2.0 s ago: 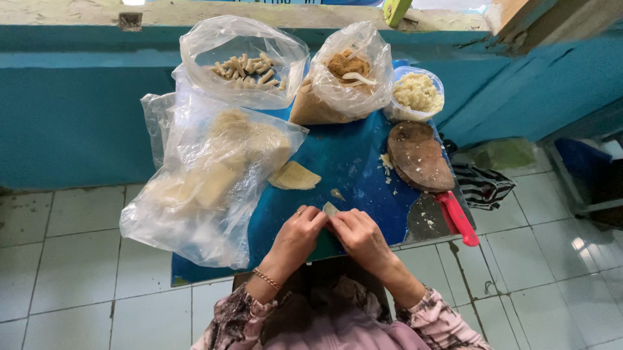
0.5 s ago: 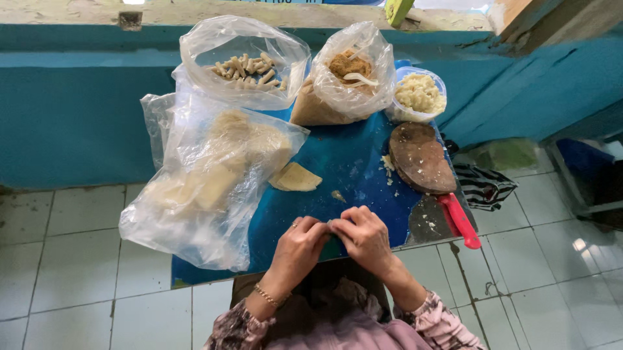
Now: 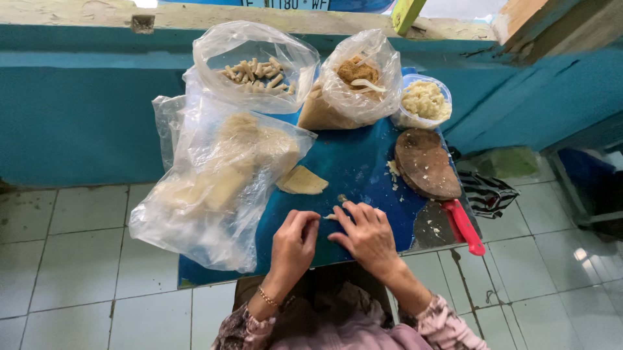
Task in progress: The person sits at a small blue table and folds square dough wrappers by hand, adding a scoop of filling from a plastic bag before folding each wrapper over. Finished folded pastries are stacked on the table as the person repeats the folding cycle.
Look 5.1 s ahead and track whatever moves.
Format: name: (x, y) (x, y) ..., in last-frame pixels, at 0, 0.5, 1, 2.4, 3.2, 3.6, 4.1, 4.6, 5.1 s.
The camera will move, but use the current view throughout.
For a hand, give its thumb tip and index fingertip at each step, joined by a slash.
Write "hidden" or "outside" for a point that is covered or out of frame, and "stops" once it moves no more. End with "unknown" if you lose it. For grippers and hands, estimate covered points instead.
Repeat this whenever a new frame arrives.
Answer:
square dough wrapper: hidden hidden (293, 180) (367, 187) hidden hidden (360, 190) stops
square dough wrapper: hidden hidden hidden (324, 221) (356, 194) (356, 193) (354, 202) stops
square dough wrapper: (303, 181) (303, 181) (303, 181) (303, 181) (303, 181) (316, 198) (313, 198) (333, 218) (327, 233)
left hand: (315, 222)/(316, 218) (309, 235)/(307, 235) (302, 232)/(301, 228) (315, 227)/(320, 234) (303, 206)/(291, 188) (301, 200)/(298, 195) (297, 196)/(296, 196) (318, 216)/(314, 212) (321, 231)/(320, 231)
right hand: (334, 236)/(338, 210) (291, 75)/(282, 58) (300, 187)/(302, 182) (379, 189)/(376, 183) (379, 209)/(368, 194) (373, 213)/(364, 202) (365, 222)/(359, 214) (339, 229)/(352, 220) (330, 250)/(329, 235)

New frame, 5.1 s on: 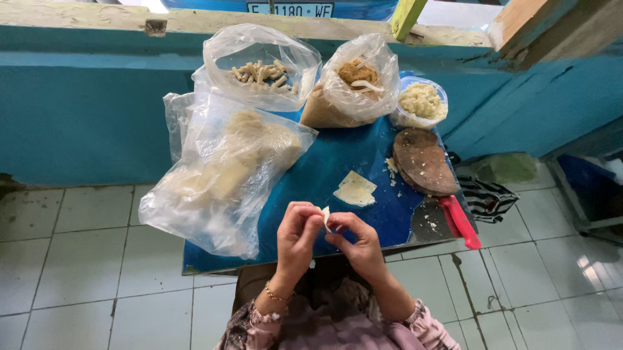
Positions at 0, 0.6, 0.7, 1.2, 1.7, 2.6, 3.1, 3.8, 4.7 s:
square dough wrapper: hidden (376, 192) (358, 199) (352, 200) stops
square dough wrapper: (326, 218) (309, 217) (309, 223) (355, 215) (358, 221) (354, 234) (320, 226) (326, 226) (365, 224)
left hand: (320, 216)/(319, 215) (306, 213)/(303, 207) (303, 213)/(300, 210) (344, 214)/(342, 208) (346, 219)/(339, 207) (345, 242)/(339, 216) (313, 228)/(310, 216) (319, 228)/(317, 217) (356, 228)/(358, 221)
right hand: (328, 235)/(327, 220) (385, 202)/(385, 196) (366, 207)/(363, 199) (372, 213)/(368, 206) (370, 217)/(371, 212) (374, 222)/(370, 219) (359, 227)/(354, 217) (354, 229)/(353, 219) (378, 229)/(377, 223)

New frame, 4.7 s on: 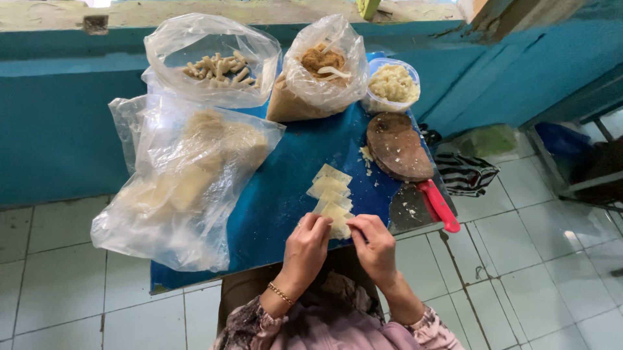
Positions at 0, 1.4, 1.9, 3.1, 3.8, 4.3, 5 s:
left hand: (329, 228)/(330, 221) (323, 230)/(325, 218) (323, 231)/(323, 227) (319, 215)/(320, 212) (324, 204)/(328, 182) (316, 202)/(326, 185) (316, 200)/(325, 187)
right hand: (352, 227)/(351, 221) (372, 163)/(360, 149) (346, 235)/(325, 201) (337, 196)/(326, 177) (336, 192)/(323, 170) (392, 116)/(391, 103) (346, 170)/(323, 156)

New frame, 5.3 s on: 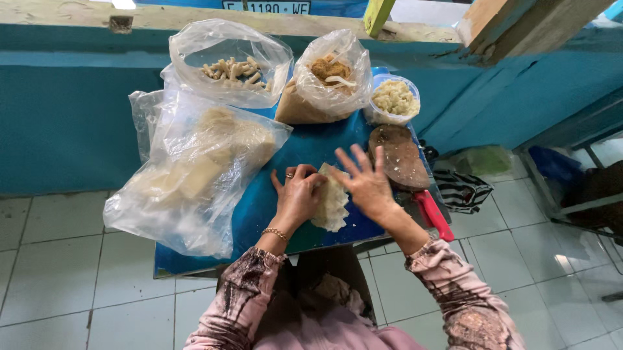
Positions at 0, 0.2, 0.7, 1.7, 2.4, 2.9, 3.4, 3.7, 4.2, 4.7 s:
white plastic spoon: (340, 81) (340, 81) (340, 81) (340, 81) (326, 74) (344, 86) (336, 211) (335, 210) (359, 157) (333, 84)
left hand: (319, 190)/(324, 183) (321, 188)/(324, 185) (320, 213)/(324, 182) (313, 195)/(321, 182) (312, 182)/(316, 174) (300, 177)/(302, 171) (319, 225)/(330, 212) (321, 226)/(331, 213) (309, 214)/(305, 212) (309, 213)/(301, 209)
right hand: (353, 181)/(331, 167) (356, 194)/(333, 181) (350, 196)/(328, 186) (385, 131)/(381, 117) (327, 67)/(325, 69) (358, 88)/(353, 87) (352, 211)/(348, 206) (354, 212)/(351, 204) (377, 157)/(371, 154) (337, 72)/(337, 64)

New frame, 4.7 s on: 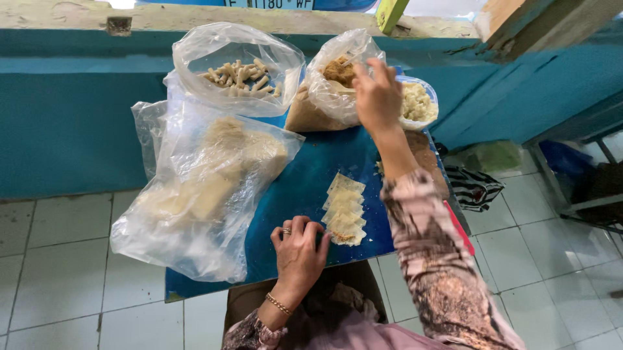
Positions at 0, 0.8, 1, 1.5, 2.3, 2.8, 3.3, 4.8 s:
square dough wrapper: (347, 235) (345, 241) (346, 240) (341, 241) (347, 244) (344, 245) (347, 250) (349, 253)
left hand: (329, 236)/(320, 231) (335, 241)/(331, 240) (338, 243)/(335, 240) (343, 249)/(340, 243) (332, 232)/(335, 231) (345, 261)/(346, 253) (346, 262)/(343, 261) (348, 257)/(347, 255)
right hand: (356, 82)/(357, 73) (361, 241)/(371, 237) (361, 243)/(366, 237) (352, 253)/(351, 238) (356, 257)/(355, 253) (351, 248)/(357, 245) (355, 263)/(357, 259) (363, 259)/(363, 251)

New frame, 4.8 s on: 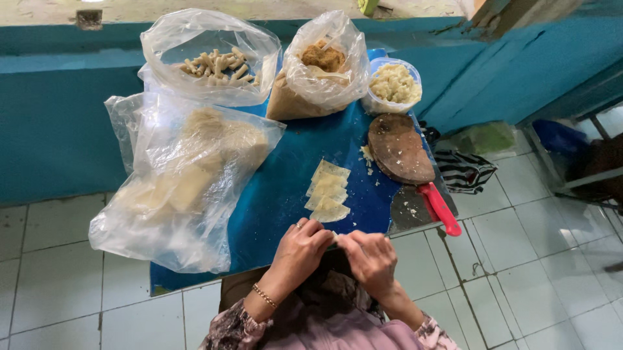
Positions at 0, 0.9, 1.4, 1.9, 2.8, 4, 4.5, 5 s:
white plastic spoon: (329, 75) (329, 75) (316, 73) (320, 61) (332, 64) (344, 212) (349, 183) (328, 55)
left hand: (329, 241)/(328, 240) (300, 221)/(299, 219) (299, 227)/(298, 225) (313, 234)/(312, 220) (316, 234)/(315, 229) (321, 234)/(335, 215) (311, 227)/(308, 221) (309, 225)/(302, 223)
right hand: (344, 243)/(343, 234) (289, 114)/(283, 104) (319, 75)/(330, 73) (326, 57)/(328, 59) (342, 55)/(345, 57) (364, 214)/(359, 206) (372, 183)/(368, 180) (333, 39)/(334, 39)

